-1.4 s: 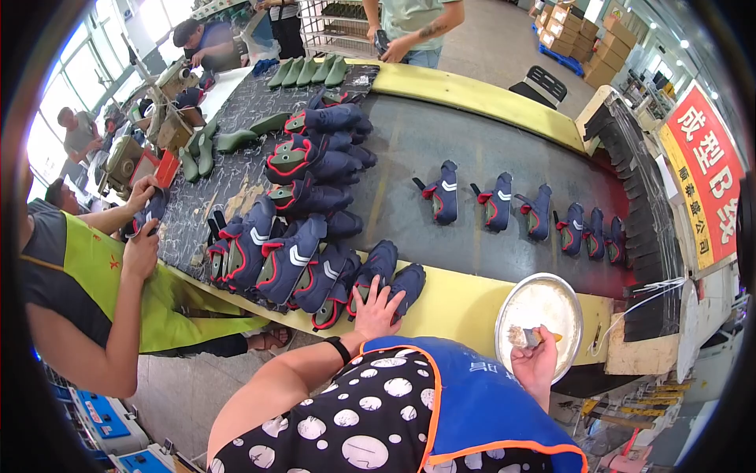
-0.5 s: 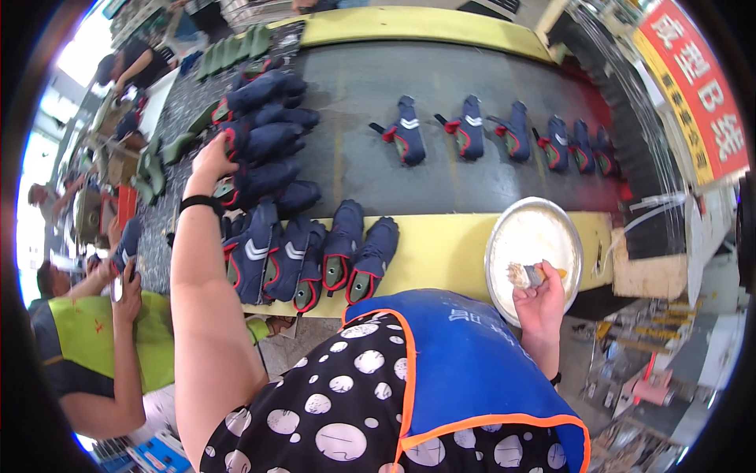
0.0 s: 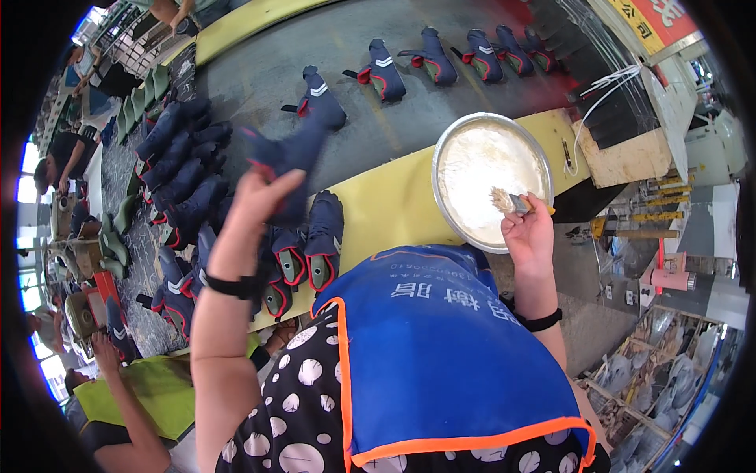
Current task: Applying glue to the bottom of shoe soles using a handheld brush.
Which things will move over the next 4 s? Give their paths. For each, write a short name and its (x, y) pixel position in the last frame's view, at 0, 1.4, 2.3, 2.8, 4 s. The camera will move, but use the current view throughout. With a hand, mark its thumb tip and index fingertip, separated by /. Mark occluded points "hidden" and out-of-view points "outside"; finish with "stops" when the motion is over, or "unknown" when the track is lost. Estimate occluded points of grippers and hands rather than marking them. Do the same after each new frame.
yellow-handled glue brush: (520, 203) (549, 214) (543, 218) (521, 231) (538, 195)
navy shoe with red trim: (289, 160) (397, 162) (406, 175) (434, 222) (440, 200)
left hand: (299, 172)/(291, 165) (393, 182)/(401, 185) (388, 194)/(394, 189) (413, 235)/(409, 224) (416, 225)/(408, 200)
right hand: (530, 195)/(522, 198) (542, 204)/(545, 203) (535, 209)/(538, 207) (512, 227)/(514, 220) (524, 183)/(527, 194)

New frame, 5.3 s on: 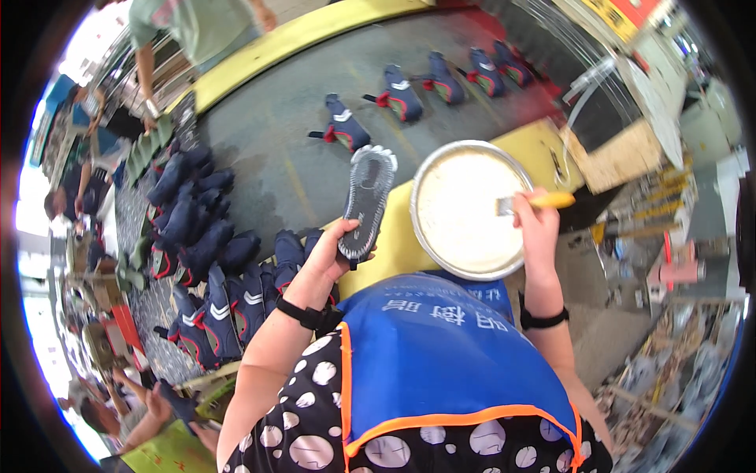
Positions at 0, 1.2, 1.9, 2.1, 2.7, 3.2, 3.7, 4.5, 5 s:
yellow-handled glue brush: (534, 202) (504, 204) (516, 225) (511, 221) (509, 219) (505, 215) (514, 219) (517, 210) (491, 227)
navy shoe with red trim: (366, 201) (316, 143) stops
navy shoe with red trim: (314, 242) (328, 252) (363, 244) (362, 244) (364, 247) (364, 245) (352, 243) (413, 245) (422, 255)
left hand: (352, 223)/(368, 221) (335, 270)/(323, 263) (373, 272)/(344, 238) (369, 270)/(345, 234) (370, 275)/(348, 238) (370, 276)/(347, 236) (348, 254)/(352, 240) (391, 254)/(397, 234) (401, 257)/(412, 242)
right hand: (518, 195)/(518, 202) (495, 198)/(501, 202) (508, 220)/(510, 219) (503, 215)/(505, 211) (504, 213)/(503, 214) (501, 209)/(499, 207) (508, 216)/(510, 216) (505, 212)/(509, 209) (480, 234)/(480, 227)

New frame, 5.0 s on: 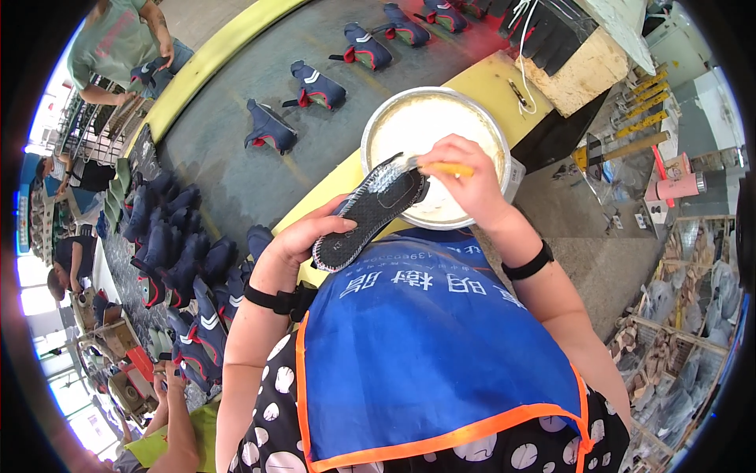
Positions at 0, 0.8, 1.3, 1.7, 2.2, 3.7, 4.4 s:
yellow-handled glue brush: (437, 167) (449, 150) (433, 168) (458, 119) (399, 158) (454, 98) (465, 121)
navy shoe with red trim: (371, 214) (365, 210) (367, 198) (370, 207) (360, 221) (264, 140) (264, 140)
navy shoe with red trim: (159, 248) (159, 248) (159, 248) (159, 248) (159, 248) (159, 248) (187, 193)
left hand: (352, 221)/(366, 204) (347, 233)/(358, 197) (358, 224)/(353, 178) (353, 232)/(358, 187) (336, 230)/(360, 211) (243, 181)/(230, 174) (197, 218)/(169, 199)
right hand: (427, 177)/(425, 169) (432, 148)/(443, 154) (419, 162)/(433, 172) (434, 119)/(442, 122) (388, 173)/(386, 164) (441, 96)/(445, 102) (458, 115)/(459, 120)

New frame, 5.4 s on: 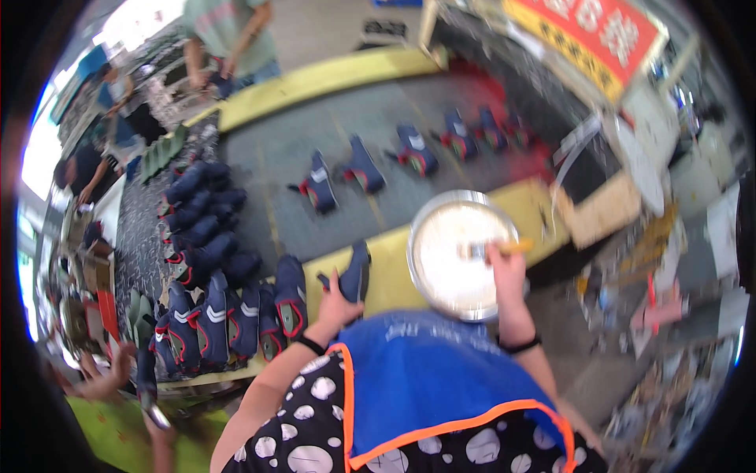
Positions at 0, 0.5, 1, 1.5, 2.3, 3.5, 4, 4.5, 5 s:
yellow-handled glue brush: (496, 248) (472, 260) (484, 261) (478, 268) (484, 245) (494, 240) (488, 227) (493, 230) (479, 218)
navy shoe with red trim: (353, 276) (356, 280) (408, 277) (401, 285) (404, 275) (401, 276) (366, 243) (294, 193) (300, 185)
left hand: (361, 304)/(331, 269) (341, 295)/(344, 266) (393, 278)/(405, 266) (385, 282)/(399, 279) (388, 291)/(399, 255) (380, 280)/(400, 265) (348, 251)/(363, 242) (304, 215)/(281, 192) (330, 240)/(319, 227)
right hand: (488, 246)/(491, 248) (464, 263)/(473, 263) (481, 259)/(486, 253) (468, 268)/(468, 263) (473, 241)/(479, 250) (480, 237)/(486, 234) (474, 227)/(476, 222) (485, 228)/(487, 225) (468, 217)/(470, 215)

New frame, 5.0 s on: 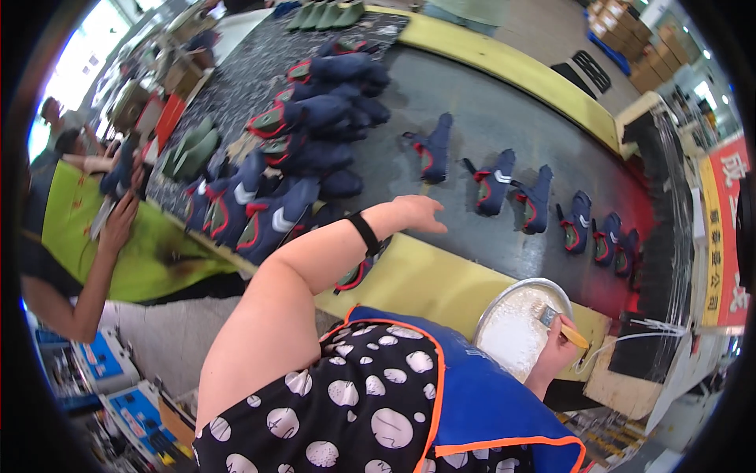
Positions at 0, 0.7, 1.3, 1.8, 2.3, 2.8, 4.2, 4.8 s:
yellow-handled glue brush: (562, 328) (559, 341) (529, 338) (545, 360) (539, 359) (544, 360) (550, 358) (562, 349)
navy shoe with red trim: (279, 220) (285, 214) (438, 297) (475, 329) (477, 339) (473, 335) (490, 329) (475, 335)
left hand: (437, 230)/(434, 206) (281, 236)/(271, 195) (410, 295)/(428, 284) (464, 318)/(474, 306) (468, 326)/(478, 317) (458, 323)/(473, 311) (463, 331)/(493, 302) (454, 329)/(481, 306)
right hand: (557, 320)/(558, 317) (557, 335)/(561, 330) (524, 336)/(528, 337) (543, 354)/(547, 353) (529, 358)/(534, 356) (537, 349)/(538, 354) (548, 347)/(543, 357) (557, 339)/(555, 347)

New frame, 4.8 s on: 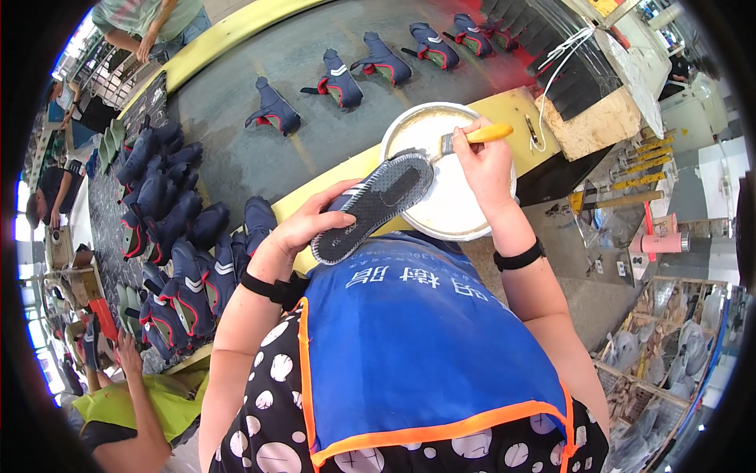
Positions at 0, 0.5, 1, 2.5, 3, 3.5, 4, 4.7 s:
yellow-handled glue brush: (472, 137) (467, 132) (491, 133) (454, 99) (497, 131) (499, 135) (496, 170) (485, 168)
navy shoe with red trim: (372, 206) (357, 195) (234, 147) (257, 127) stops
navy shoe with red trim: (149, 203) (149, 203) (149, 203) (144, 151) (328, 218) (319, 206) (315, 212) (326, 204)
left hand: (352, 220)/(364, 181) (334, 196)/(355, 186) (247, 150)/(218, 151) (134, 170)/(141, 178) (302, 214)/(306, 219) (341, 241)/(296, 208) (309, 220)/(319, 215) (309, 227)/(317, 189)
right hand: (457, 135)/(464, 143) (450, 137)/(451, 129) (483, 130)/(483, 127) (398, 92)/(409, 88) (486, 129)/(488, 122) (507, 131)/(499, 126) (483, 166)/(485, 166) (467, 167)/(472, 163)

